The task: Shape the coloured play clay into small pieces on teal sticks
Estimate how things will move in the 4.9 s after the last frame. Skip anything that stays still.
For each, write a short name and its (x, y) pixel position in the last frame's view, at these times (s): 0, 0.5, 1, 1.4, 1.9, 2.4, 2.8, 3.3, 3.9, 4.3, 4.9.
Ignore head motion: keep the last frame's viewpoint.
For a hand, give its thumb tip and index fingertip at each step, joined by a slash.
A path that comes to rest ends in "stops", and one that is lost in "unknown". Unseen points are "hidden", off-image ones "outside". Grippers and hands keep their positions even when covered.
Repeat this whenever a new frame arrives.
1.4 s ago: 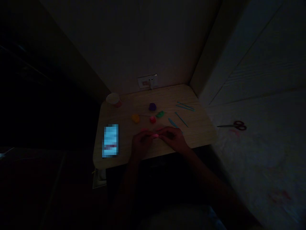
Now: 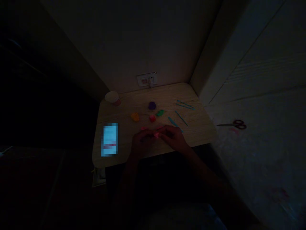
teal plastic clay knife: (175, 124) (175, 124) (175, 124) (175, 124) (175, 124) (175, 124) (175, 124) (173, 125) (174, 124) (167, 130) (163, 133)
left hand: (158, 137)/(157, 134) (158, 136)/(156, 138) (159, 138)/(156, 138) (163, 145)/(167, 140) (152, 179)/(150, 130) (162, 144)/(169, 139) (162, 139)/(162, 136) (158, 135)/(159, 134) (159, 134)/(160, 134) (158, 134)/(159, 133) (160, 135)/(161, 130)
right hand: (157, 135)/(157, 134) (156, 141)/(159, 141) (155, 141)/(163, 140) (158, 145)/(155, 118) (132, 184)/(128, 143) (159, 131)/(159, 116) (174, 125)/(172, 121) (176, 127)/(175, 127) (180, 127)/(177, 128) (171, 130)/(169, 131) (164, 129)/(166, 131)

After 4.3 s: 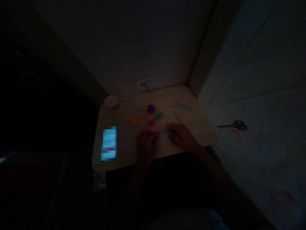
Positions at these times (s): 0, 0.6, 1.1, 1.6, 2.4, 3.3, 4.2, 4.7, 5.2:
teal plastic clay knife: (166, 133) (162, 135) (161, 135) (160, 134) (160, 134) (163, 130) (165, 130) (163, 132) (161, 134)
right hand: (170, 132)/(168, 134) (163, 132)/(166, 133) (163, 130)/(164, 131) (162, 129)/(163, 130) (161, 131)/(163, 132) (166, 127)/(164, 129) (170, 132)/(165, 131) (167, 134)/(163, 135) (168, 135)/(162, 137)

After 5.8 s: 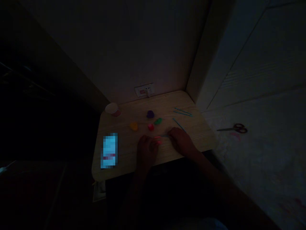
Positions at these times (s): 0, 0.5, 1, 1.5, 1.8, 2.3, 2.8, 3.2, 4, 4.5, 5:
teal plastic clay knife: (165, 135) (165, 135) (166, 134) (165, 136) (167, 140) (164, 142) (164, 142) (165, 140) (164, 140) (163, 137) (162, 140)
right hand: (170, 136)/(166, 136) (170, 135)/(167, 135) (170, 135)/(167, 134) (169, 136)/(167, 136) (166, 140)/(166, 139) (162, 144)/(161, 142) (164, 142)/(161, 143) (165, 140)/(161, 141) (165, 141)/(163, 142) (167, 136)/(167, 138) (165, 138)/(165, 139)

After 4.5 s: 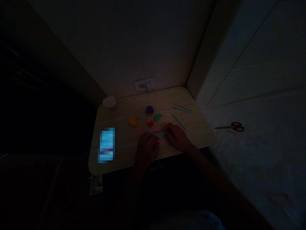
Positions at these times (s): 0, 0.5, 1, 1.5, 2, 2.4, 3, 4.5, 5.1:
left hand: (158, 142)/(159, 141) (156, 140)/(158, 136) (156, 140)/(157, 136) (155, 140)/(157, 138) (154, 140)/(157, 141) (152, 146)/(157, 138) (156, 140)/(156, 138) (158, 140)/(153, 142) (156, 138)/(152, 141)
right hand: (166, 133)/(166, 134) (164, 134)/(164, 135) (161, 132)/(162, 134) (159, 132)/(160, 133) (159, 133)/(159, 133) (160, 133)/(160, 134) (163, 128)/(164, 131) (164, 132)/(160, 135) (163, 132)/(158, 134)

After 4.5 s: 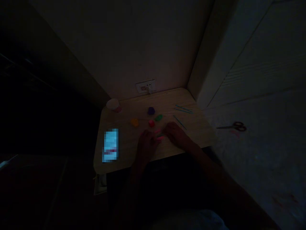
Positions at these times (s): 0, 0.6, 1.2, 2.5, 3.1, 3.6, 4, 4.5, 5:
left hand: (159, 140)/(155, 142) (158, 138)/(154, 141) (158, 138)/(158, 140) (159, 141)/(161, 143) (158, 142)/(161, 139) (160, 145)/(164, 138) (157, 143)/(162, 138) (156, 141)/(156, 139) (154, 141)/(158, 137)

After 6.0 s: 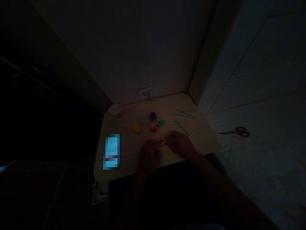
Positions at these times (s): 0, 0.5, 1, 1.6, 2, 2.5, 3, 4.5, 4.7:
left hand: (158, 150)/(164, 141) (158, 149)/(162, 142) (158, 148)/(161, 145) (156, 148)/(158, 148) (158, 149)/(162, 139) (159, 149)/(163, 140) (161, 148)/(162, 145) (159, 148)/(166, 141) (159, 147)/(166, 142)

